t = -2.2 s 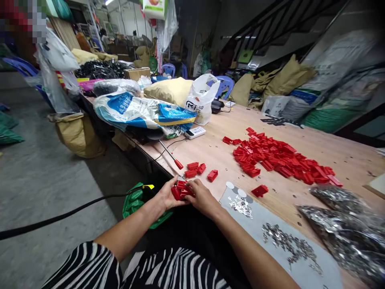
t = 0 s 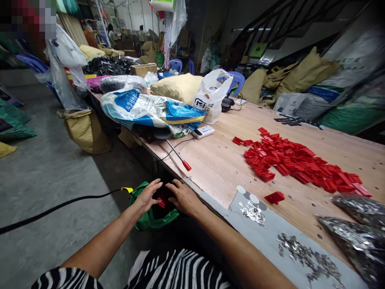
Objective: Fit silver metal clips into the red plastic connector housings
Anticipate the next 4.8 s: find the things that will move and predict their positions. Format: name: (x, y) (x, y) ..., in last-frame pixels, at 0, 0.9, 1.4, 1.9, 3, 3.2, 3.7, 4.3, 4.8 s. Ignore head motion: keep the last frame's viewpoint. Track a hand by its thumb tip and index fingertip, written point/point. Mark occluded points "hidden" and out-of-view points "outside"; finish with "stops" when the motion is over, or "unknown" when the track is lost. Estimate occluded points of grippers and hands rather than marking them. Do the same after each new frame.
red plastic connector housing: (274, 197) (274, 197) (278, 197) (277, 205) (305, 242) (299, 245) (298, 254) (298, 266) (297, 277)
small yellow-handled screwdriver: hidden outside outside outside outside outside (334, 284) outside outside
left hand: (162, 183)/(162, 178) (268, 212)/(270, 196) (279, 204)/(286, 197) (280, 208)/(285, 203) (329, 265)/(306, 234) (320, 269)/(298, 240) (314, 276)/(315, 254) (314, 286)/(315, 264) outside/(320, 281)
right hand: (172, 200)/(166, 184) outside/(242, 273) outside outside outside/(335, 287) (337, 281)/(329, 276) (319, 270)/(315, 271) (327, 284)/(309, 277) (314, 285)/(316, 288)

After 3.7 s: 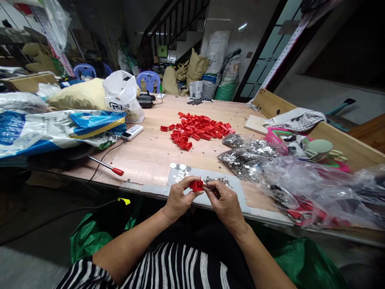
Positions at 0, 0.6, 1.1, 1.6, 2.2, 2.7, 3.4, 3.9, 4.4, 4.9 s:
red plastic connector housing: (197, 185) (198, 192) (199, 199) (197, 216) (179, 197) (170, 192) (174, 190) (176, 194) (180, 194) (180, 194)
small yellow-handled screwdriver: (212, 189) (214, 195) (216, 201) (209, 212) (208, 196) (194, 179) (188, 190) (188, 199) (189, 200) (186, 200)
left hand: (203, 192)/(201, 179) (203, 198)/(202, 185) (203, 205)/(205, 193) (203, 225)/(204, 209) (183, 201)/(179, 191) (174, 195)/(171, 185) (175, 191)/(173, 179) (177, 191)/(178, 180) (180, 191)/(181, 181) (179, 190)/(181, 181)
right hand: (205, 187)/(205, 188) (207, 192)/(204, 195) (205, 197)/(210, 198) (204, 215)/(205, 214) (199, 195)/(199, 193) (193, 181)/(194, 181) (185, 190)/(184, 192) (188, 200)/(181, 201) (192, 201)/(185, 203) (192, 201)/(182, 202)

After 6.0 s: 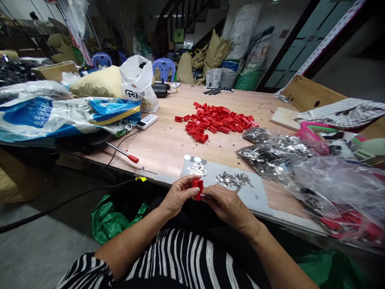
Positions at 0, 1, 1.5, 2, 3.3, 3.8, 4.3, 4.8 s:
red plastic connector housing: (197, 189) (196, 188) (196, 189) (188, 183) (184, 180) (193, 186) (194, 182) (162, 163)
small yellow-handled screwdriver: (206, 197) (205, 196) (207, 193) (206, 191) (205, 188) (205, 190) hidden hidden
left hand: (200, 189)/(200, 177) (199, 192)/(200, 175) (198, 192)/(200, 178) (193, 190)/(194, 178) (191, 181)/(188, 174) (192, 178)/(197, 180) (195, 176)/(193, 181) (167, 161)/(167, 157)
right hand: (205, 197)/(199, 195) (204, 198)/(198, 194) (204, 197)/(202, 194) (204, 193)/(199, 188) (205, 189)/(199, 185) (204, 190)/(196, 179) (206, 181)/(197, 180) (234, 146)/(228, 146)

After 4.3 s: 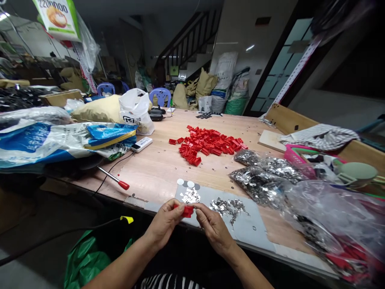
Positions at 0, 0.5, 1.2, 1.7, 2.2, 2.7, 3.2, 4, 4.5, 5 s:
red plastic connector housing: (186, 210) (155, 186) stops
small yellow-handled screwdriver: hidden hidden (249, 139) (235, 140) (221, 147) (218, 137) (192, 127) (192, 125) (202, 130) (207, 133)
pile of red plastic housings: (208, 144) (208, 144) (208, 144) (210, 146) (204, 153) (204, 159) (198, 167) (200, 167) (205, 163) (206, 166)
left hand: (184, 205)/(182, 211) (158, 186)/(158, 182) (187, 141)/(180, 134) (200, 143)/(195, 137) (199, 151)/(196, 144) (185, 143)/(186, 139) (180, 148)/(179, 142) unknown
right hand: (196, 211)/(188, 209) (224, 170)/(219, 169) (246, 140)/(246, 138) (231, 141)/(230, 140) (218, 149)/(214, 145) (215, 141)/(209, 142) (190, 129)/(190, 127) (189, 129)/(188, 127) (198, 135)/(196, 137) (204, 136)/(201, 133)

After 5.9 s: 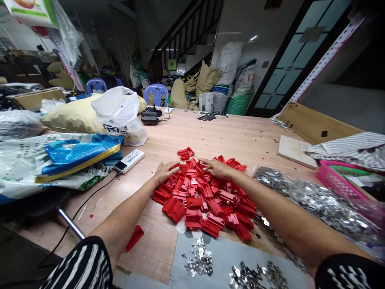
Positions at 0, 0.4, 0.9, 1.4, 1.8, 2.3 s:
small yellow-handled screwdriver: (205, 165) (190, 150) (195, 154) (230, 164) (283, 230) hidden
left hand: (178, 167)/(180, 163) (178, 168)/(177, 158) (178, 168)/(176, 157) (171, 162)/(167, 156) (164, 162)/(161, 154) (170, 162)/(167, 149)
right hand: (204, 169)/(196, 158) (187, 154)/(185, 147) (193, 158)/(187, 154) (226, 168)/(220, 162) (259, 226)/(247, 209) unknown

